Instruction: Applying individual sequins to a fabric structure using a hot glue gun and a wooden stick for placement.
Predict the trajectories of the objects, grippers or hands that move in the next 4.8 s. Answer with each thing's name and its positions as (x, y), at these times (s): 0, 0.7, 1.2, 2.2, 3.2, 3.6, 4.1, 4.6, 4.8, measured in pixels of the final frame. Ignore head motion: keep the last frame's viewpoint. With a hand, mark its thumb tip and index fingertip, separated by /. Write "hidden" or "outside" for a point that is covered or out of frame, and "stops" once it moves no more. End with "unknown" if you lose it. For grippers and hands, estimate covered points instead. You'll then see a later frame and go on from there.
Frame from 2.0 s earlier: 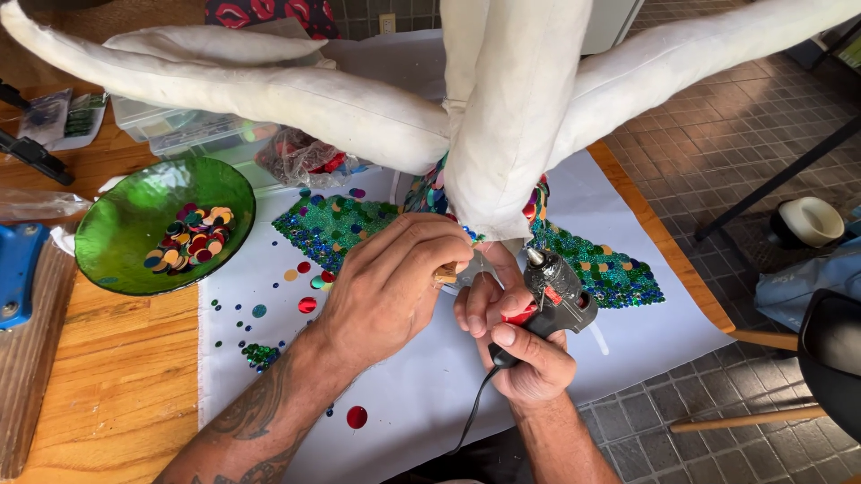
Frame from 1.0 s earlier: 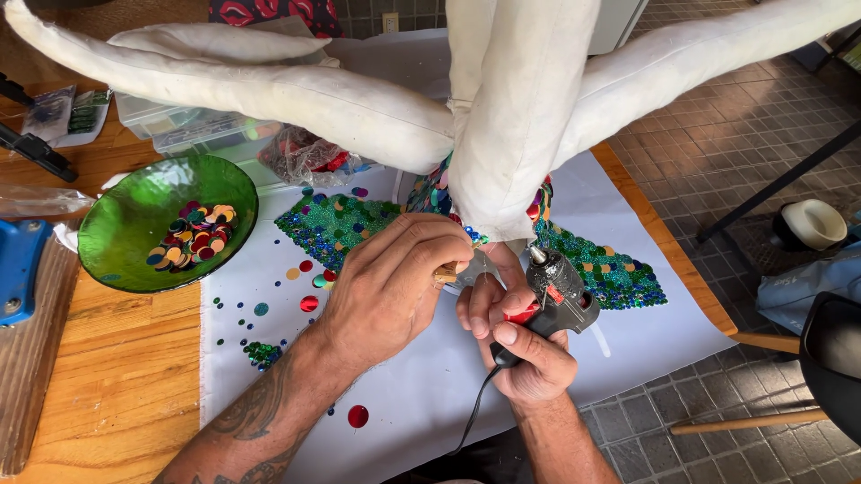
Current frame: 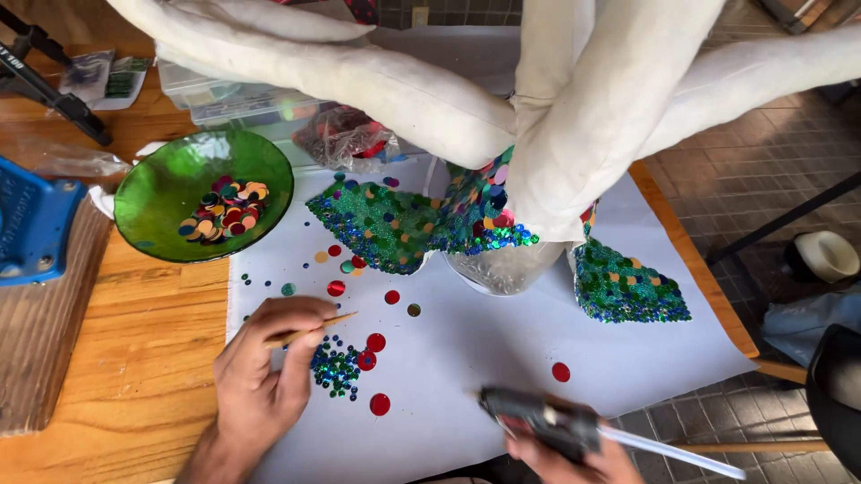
black hot glue gun: (549, 421) (627, 275) (614, 269) (501, 355) (552, 369) (635, 323) (637, 306) stops
thin wooden stick: (309, 329) (296, 336) (297, 334) (307, 306) (327, 296) (480, 262) (523, 250) (531, 253) (532, 257)
small blue sequin: hidden hidden hidden hidden (368, 288) (530, 253) (564, 239) stops
left hand: (315, 330)/(320, 324) (298, 335)/(303, 332) (298, 334)/(304, 331) (310, 310)/(318, 302) (327, 301)/(333, 289) (481, 265)/(486, 254) (528, 245)/(537, 244) stops
right hand: (520, 449)/(525, 408) (623, 280)/(587, 312) (608, 273)/(582, 316) (488, 369)/(470, 371) (531, 376)/(504, 381) (618, 349)/(581, 343) (630, 340)/(583, 328) (625, 342)/(580, 329) (623, 339)/(580, 331)

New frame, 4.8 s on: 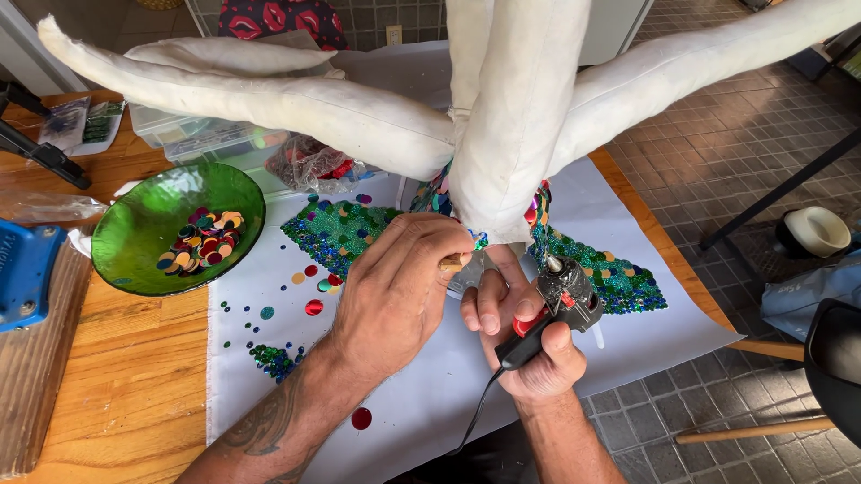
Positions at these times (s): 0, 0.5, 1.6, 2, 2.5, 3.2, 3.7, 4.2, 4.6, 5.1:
black hot glue gun: (565, 298) (531, 286) (503, 327) (500, 328) (492, 325) (488, 328) (510, 323) (488, 323) (459, 332) (509, 335)
thin wooden stick: (453, 261) (406, 285) (308, 354) (311, 353) (313, 351) stops
left hand: (449, 252)/(464, 250) (406, 287)/(410, 280) (307, 356)/(315, 347) (310, 354)/(318, 347) stops
right hand: (556, 332)/(518, 328) (476, 298)/(485, 295) (478, 330)/(483, 325) (475, 331)/(482, 326) (470, 327)/(471, 324) (466, 330)/(470, 332) (485, 325)/(487, 319) (464, 328)/(469, 325) (444, 339)/(449, 337) (483, 335)/(488, 328)

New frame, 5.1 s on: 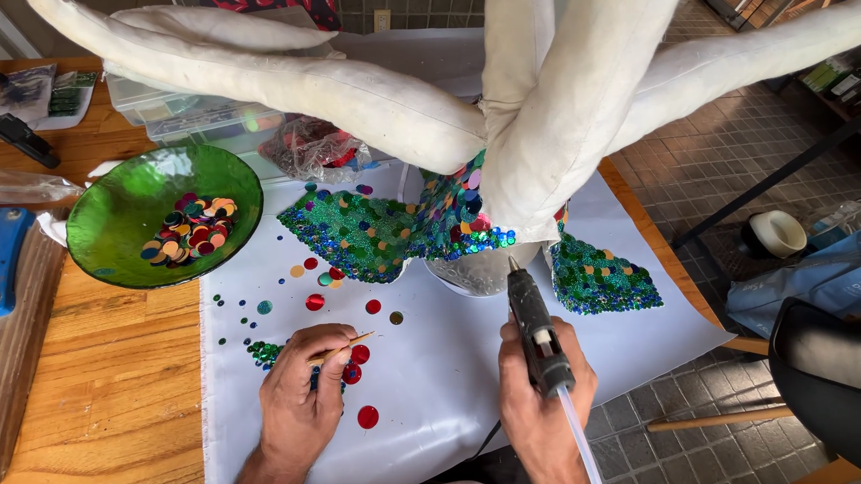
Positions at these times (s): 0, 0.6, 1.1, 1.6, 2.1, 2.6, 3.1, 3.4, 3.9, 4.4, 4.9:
black hot glue gun: (538, 333) (449, 431) (565, 305) (555, 291) (555, 291) (568, 315) (523, 385) (502, 371) (498, 370) (582, 344) (596, 306)
thin wooden stick: (340, 348) (342, 347) (334, 349) (334, 347) (336, 346) (335, 345) (303, 330) (276, 360) (282, 363) (345, 317) (492, 247)
small green sequin: hidden hidden hidden hidden hidden hidden hidden hidden hidden (396, 309) (534, 235)
left hand: (338, 351)/(346, 343) (340, 352)/(345, 343) (335, 352)/(340, 343) (333, 351)/(342, 343) (333, 350)/(342, 343) (334, 349)/(341, 340) (303, 336)/(306, 325) (277, 363)/(285, 352) (281, 365)/(290, 356) (342, 318)/(353, 310) (485, 245)/(498, 244)
right hand: (513, 333)/(515, 326) (445, 444)/(462, 416) (558, 313)/(521, 326) (550, 297)/(520, 324) (549, 297)/(520, 332) (562, 331)/(527, 325) (499, 404)/(474, 391) (481, 388)/(459, 383) (475, 387)/(458, 379) (537, 367)/(539, 358) (545, 336)/(540, 334)

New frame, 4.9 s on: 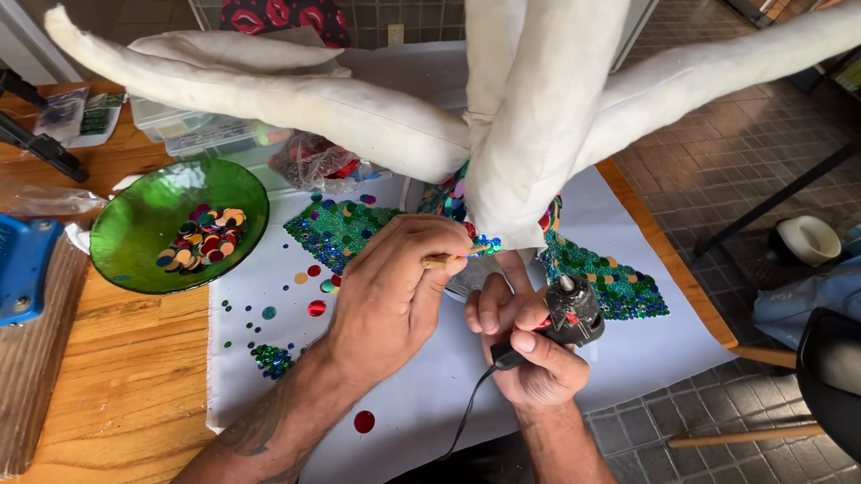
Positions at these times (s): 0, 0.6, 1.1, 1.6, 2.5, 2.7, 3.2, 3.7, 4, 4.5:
black hot glue gun: (568, 313) (566, 308) (563, 305) (555, 345) (592, 301) (580, 293) (571, 293) (567, 292) (567, 300) (517, 382)
thin wooden stick: (455, 255) (459, 258) (466, 261) (401, 301) (493, 313) (486, 307) (481, 306) (481, 307) (481, 311) (289, 340)
left hand: (447, 253)/(461, 253) (458, 244)/(473, 248) (447, 245)/(474, 253) (396, 303)/(405, 299) (484, 312)/(490, 308) (475, 309)/(483, 304) (471, 309)/(483, 302) (471, 308)/(482, 301) (472, 315)/(481, 307) (296, 352)/(297, 338)
right hand: (517, 343)/(513, 341) (516, 336)/(515, 322) (514, 333)/(516, 315) (512, 364)/(507, 350) (584, 309)/(556, 329) (570, 300)/(548, 326) (562, 297)/(547, 323) (559, 297)/(550, 340) (555, 308)/(548, 343) (502, 391)/(487, 384)

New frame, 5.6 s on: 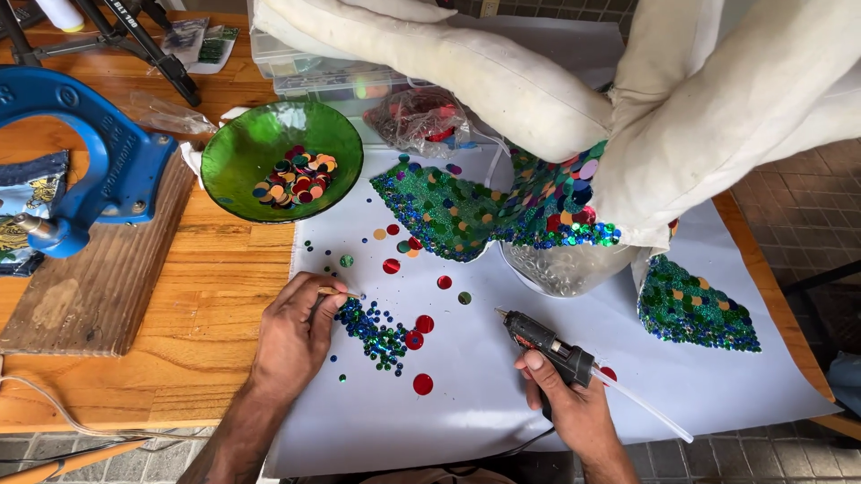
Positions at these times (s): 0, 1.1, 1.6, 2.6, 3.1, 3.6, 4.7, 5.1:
black hot glue gun: (549, 350) (738, 339) (743, 335) (602, 403) (689, 371) (673, 329) (613, 354) (528, 343)
thin wooden stick: (339, 292) (626, 262) (625, 252) (413, 315) (359, 312) (366, 320) (366, 315) (357, 318)
left hand: (338, 293)/(344, 291) (624, 247)/(642, 253) (620, 242)/(637, 245) (411, 319)/(421, 316) (358, 317)/(363, 309) (368, 322)/(374, 317) stops
right hand: (533, 357)/(519, 366) (731, 357)/(681, 350) (735, 355)/(688, 347) (571, 409)/(565, 426) (660, 365)/(638, 352) (649, 323)/(625, 324) (589, 353)/(568, 348) (510, 345)/(492, 357)

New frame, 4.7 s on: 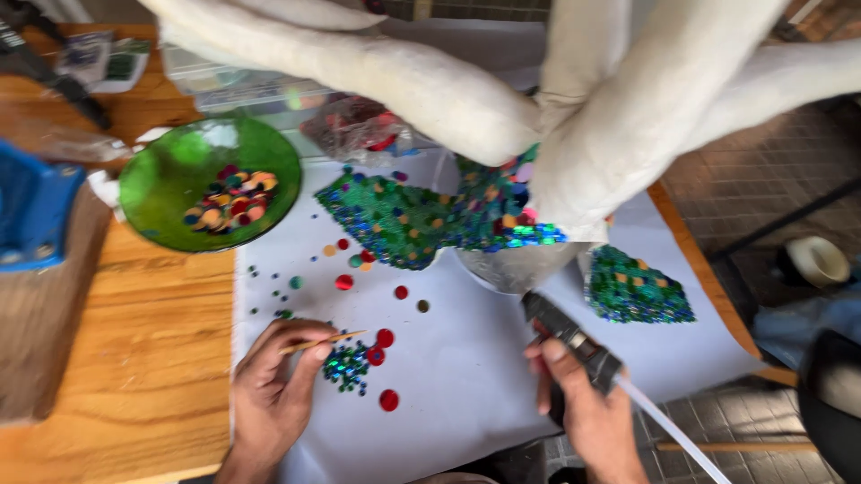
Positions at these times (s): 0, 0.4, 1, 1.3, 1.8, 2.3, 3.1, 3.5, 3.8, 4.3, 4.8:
black hot glue gun: (570, 344) (490, 343) (490, 348) (502, 350) (670, 346) (660, 311) stops
thin wooden stick: (323, 340) (314, 344) (328, 348) (333, 346) (511, 304) (581, 269) (584, 272) (587, 282) (584, 296) (580, 292) (584, 298)
small green sequin: hidden hidden hidden (367, 342) (558, 294) (623, 245) hidden hidden hidden hidden hidden
left hand: (323, 343)/(332, 339) (319, 347)/(329, 340) (324, 350)/(333, 347) (328, 349)/(340, 339) (504, 297)/(511, 309) (586, 254)/(595, 258) (580, 250)/(595, 258) (577, 250)/(596, 263) (585, 260)/(598, 270) (565, 259)/(591, 269) (583, 261)/(600, 270)
right hand: (548, 347)/(529, 344) (473, 348)/(457, 361) (473, 350)/(456, 353) (486, 357)/(468, 353) (655, 362)/(606, 355) (647, 334)/(603, 329) (646, 332)/(601, 329) (643, 331)/(599, 327) (641, 331)/(600, 322) (641, 331)/(598, 327) (642, 335)/(598, 329)

